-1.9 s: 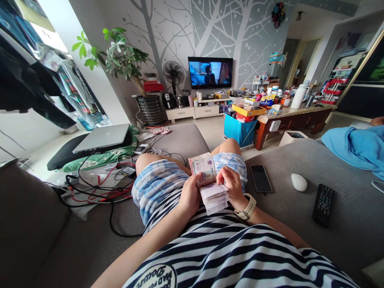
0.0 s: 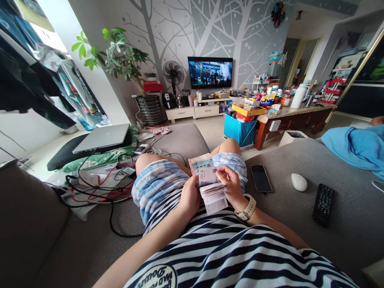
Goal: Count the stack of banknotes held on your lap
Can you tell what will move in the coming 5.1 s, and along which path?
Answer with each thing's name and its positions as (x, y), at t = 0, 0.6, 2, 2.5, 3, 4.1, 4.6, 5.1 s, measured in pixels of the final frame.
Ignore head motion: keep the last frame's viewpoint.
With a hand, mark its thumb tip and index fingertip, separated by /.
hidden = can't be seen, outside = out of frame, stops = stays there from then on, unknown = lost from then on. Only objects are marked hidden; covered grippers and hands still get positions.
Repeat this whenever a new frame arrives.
stack of banknotes: (208, 182) (208, 182) (208, 182) (208, 182) (208, 181) (216, 174) (216, 178) (213, 179)
left hand: (203, 174)/(208, 172) (204, 175)/(206, 172) (203, 174)/(208, 170) (203, 174)/(209, 169) (204, 175)/(207, 171) (209, 167)/(213, 166) (211, 171)/(215, 170) (209, 172)/(212, 169)
right hand: (217, 172)/(218, 178) (222, 168)/(220, 180) (217, 170)/(219, 177) (220, 170)/(222, 180) (218, 170)/(221, 176) (228, 162)/(227, 169) (226, 165)/(226, 172) (227, 164)/(224, 175)

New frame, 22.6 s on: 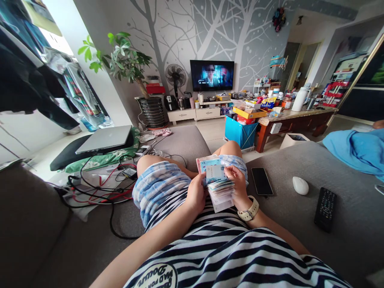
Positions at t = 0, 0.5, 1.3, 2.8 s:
right hand: (225, 168)/(226, 175) (225, 167)/(227, 175) (224, 169)/(227, 177) (232, 166)/(226, 176)

